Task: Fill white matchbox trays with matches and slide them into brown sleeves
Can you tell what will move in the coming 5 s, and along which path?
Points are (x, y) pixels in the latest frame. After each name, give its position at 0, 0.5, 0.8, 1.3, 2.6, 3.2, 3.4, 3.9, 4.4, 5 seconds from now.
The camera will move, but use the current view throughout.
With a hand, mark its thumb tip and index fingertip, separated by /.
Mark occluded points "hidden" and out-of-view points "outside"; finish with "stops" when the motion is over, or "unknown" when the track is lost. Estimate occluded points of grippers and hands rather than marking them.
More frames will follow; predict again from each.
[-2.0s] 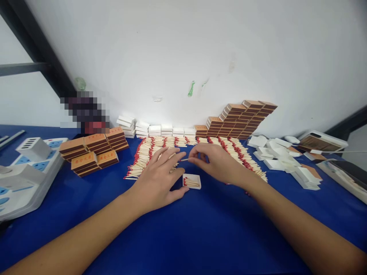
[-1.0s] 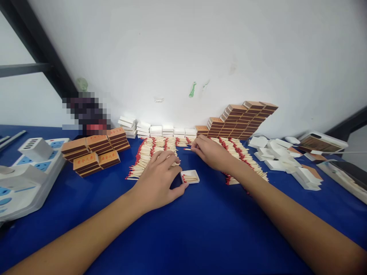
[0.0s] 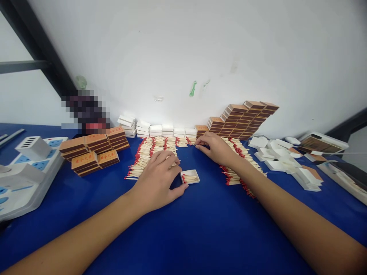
red-tipped match: hidden hidden hidden hidden (206, 149) (204, 147) (200, 147) (188, 173) hidden hidden
right hand: (198, 145)/(197, 147) (197, 145)/(199, 147) (198, 144)/(194, 142) (198, 143)/(197, 146) (208, 145)/(206, 147) (205, 146)/(209, 151) (200, 148)/(204, 153) (192, 170)/(193, 175) (189, 150)/(183, 149) (188, 151)/(184, 152)

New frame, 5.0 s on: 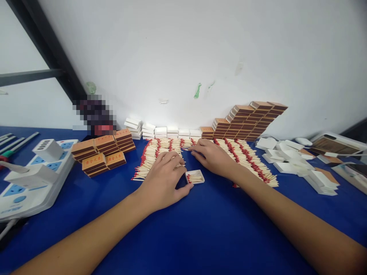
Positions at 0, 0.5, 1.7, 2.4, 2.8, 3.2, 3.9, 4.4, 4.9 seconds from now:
red-tipped match: hidden hidden hidden (201, 148) (199, 151) (197, 161) (198, 157) (198, 169) (194, 173)
right hand: (193, 152)/(189, 153) (197, 153)/(199, 156) (197, 161)/(200, 165) (204, 147)/(204, 150) (204, 150)/(206, 154) (202, 155)/(201, 160) (200, 158)/(204, 158) (201, 166)/(205, 170) (197, 173)/(202, 177)

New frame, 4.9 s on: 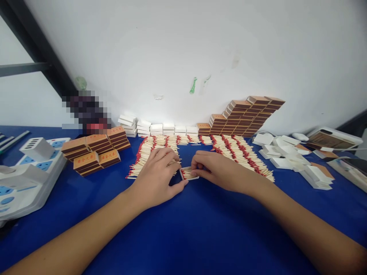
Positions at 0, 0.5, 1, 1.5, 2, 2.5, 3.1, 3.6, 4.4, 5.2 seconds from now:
red-tipped match: hidden hidden (190, 148) (181, 146) (183, 148) (190, 163) (187, 168) hidden hidden hidden
right hand: (193, 170)/(197, 174) (199, 146)/(199, 148) (192, 146)/(193, 149) (182, 144)/(183, 146) (187, 144)/(189, 147) (196, 160)/(198, 165) (194, 165)/(194, 169) (210, 143)/(209, 145) (196, 162)/(195, 167) (197, 144)/(195, 143)

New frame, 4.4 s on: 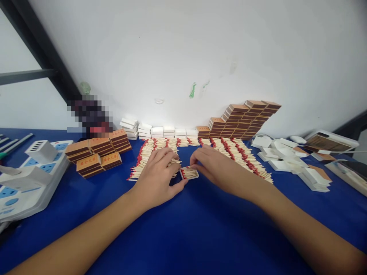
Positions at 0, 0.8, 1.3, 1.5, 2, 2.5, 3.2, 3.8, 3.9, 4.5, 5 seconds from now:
red-tipped match: hidden (193, 145) (195, 149) (196, 151) (198, 150) (197, 149) (192, 159) hidden hidden hidden hidden
right hand: (197, 164)/(195, 169) (198, 146)/(195, 146) (201, 147)/(202, 151) (202, 149)/(202, 152) (204, 149)/(206, 153) (203, 148)/(204, 151) (198, 157)/(199, 162) (200, 150)/(201, 150) (201, 149)/(202, 151) (187, 149)/(184, 149) (190, 148)/(190, 152)

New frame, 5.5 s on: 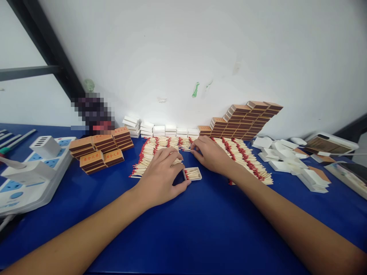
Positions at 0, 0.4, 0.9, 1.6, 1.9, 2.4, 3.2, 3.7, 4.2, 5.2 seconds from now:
red-tipped match: (187, 150) (188, 152) (189, 153) (192, 159) (191, 159) (189, 171) hidden hidden hidden hidden
red-tipped match: hidden hidden hidden hidden hidden hidden hidden (184, 149) (192, 153) (191, 166)
right hand: (193, 149)/(193, 152) (193, 149)/(194, 153) (192, 152)/(193, 153) (194, 154)/(193, 156) (194, 157)/(196, 160) (194, 172)/(195, 175) (197, 162)/(198, 164) (188, 150)/(186, 150) (197, 153)/(200, 154) (198, 162)/(200, 167)

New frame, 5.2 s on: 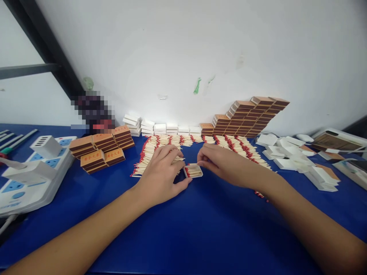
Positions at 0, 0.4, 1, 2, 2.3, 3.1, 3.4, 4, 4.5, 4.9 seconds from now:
red-tipped match: hidden hidden hidden (208, 155) (208, 155) (208, 155) (208, 155) (205, 156) (195, 169) hidden
right hand: (200, 160)/(202, 166) (203, 152)/(203, 155) (201, 145)/(201, 147) (214, 148)/(217, 150) (214, 147)/(217, 151) (207, 147)/(209, 152) (210, 154)/(212, 156) (206, 153)/(210, 158) (200, 161)/(200, 165) (207, 151)/(211, 155)

